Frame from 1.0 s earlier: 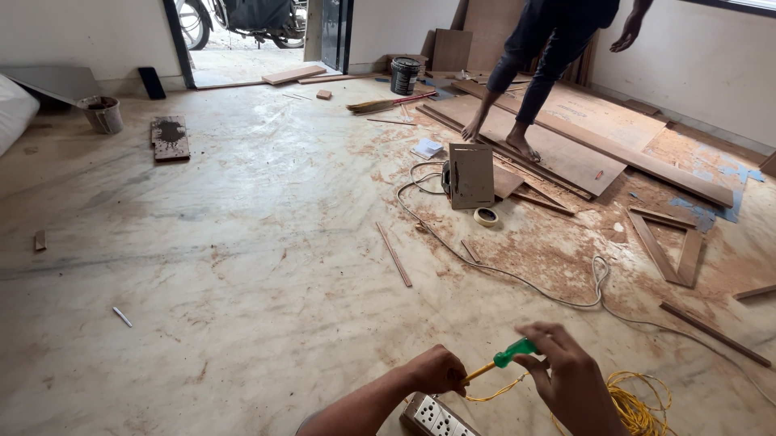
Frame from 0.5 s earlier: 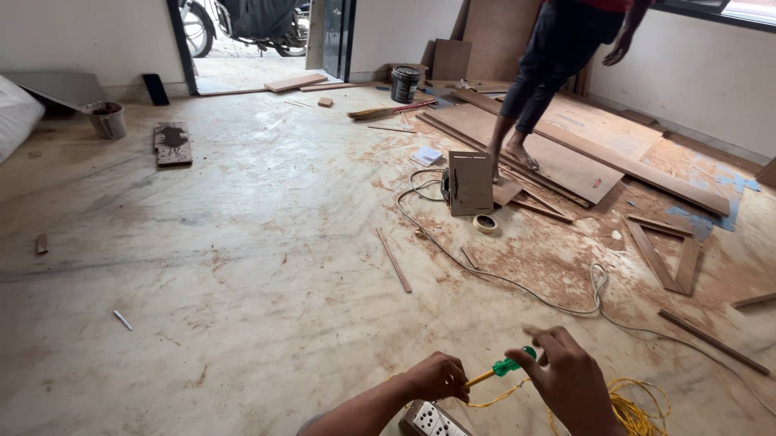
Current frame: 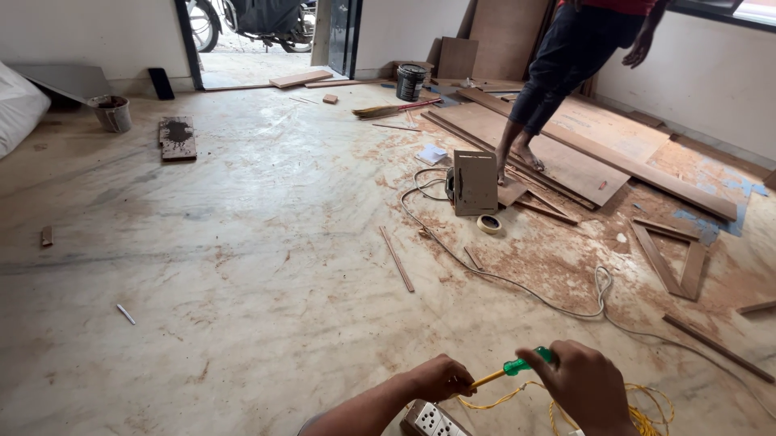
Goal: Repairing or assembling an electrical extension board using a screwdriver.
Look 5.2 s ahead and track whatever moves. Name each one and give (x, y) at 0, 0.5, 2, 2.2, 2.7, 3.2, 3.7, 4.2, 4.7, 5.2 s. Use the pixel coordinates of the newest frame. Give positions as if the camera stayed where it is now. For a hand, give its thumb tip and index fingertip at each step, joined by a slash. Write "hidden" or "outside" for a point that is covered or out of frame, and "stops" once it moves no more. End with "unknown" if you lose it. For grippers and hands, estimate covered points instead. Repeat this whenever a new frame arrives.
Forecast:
green-handled screwdriver with yellow shaft: (510, 368) (506, 370) (495, 374) (497, 369) (502, 371) hidden hidden hidden (482, 361) hidden
yellow electrical wire: (640, 418) (638, 420) (630, 420) (624, 418) outside (619, 432) (613, 427) (610, 419) stops
left hand: (468, 393)/(473, 390) (465, 398)/(470, 396) (475, 397)/(460, 396) (475, 393)/(454, 392) (536, 411)/(501, 355) (522, 377)/(525, 355) (517, 380)/(502, 342) (513, 372)/(509, 346) (506, 360)/(501, 358) (493, 364)/(498, 367)
right hand: (528, 353)/(557, 368) (523, 355)/(554, 369) (507, 366)/(538, 384) (509, 368)/(511, 354) (492, 340)/(531, 369) (461, 352)/(472, 314) (432, 335)/(456, 307) (452, 342)/(459, 323) (462, 324)/(471, 315) (457, 352)/(461, 339)

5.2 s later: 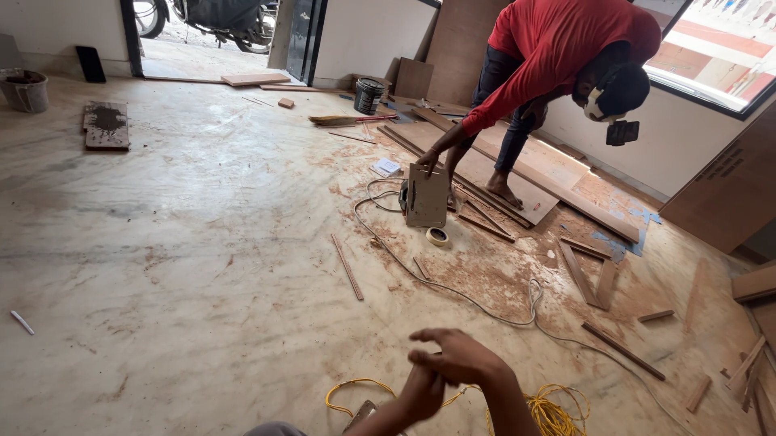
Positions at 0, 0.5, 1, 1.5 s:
left hand: (443, 369)/(447, 372) (478, 385)/(470, 361) (472, 378)/(462, 344) (473, 380)/(464, 350)
right hand: (410, 358)/(413, 345) (409, 331)/(422, 324) (394, 323)/(416, 321) (398, 333)/(419, 327)

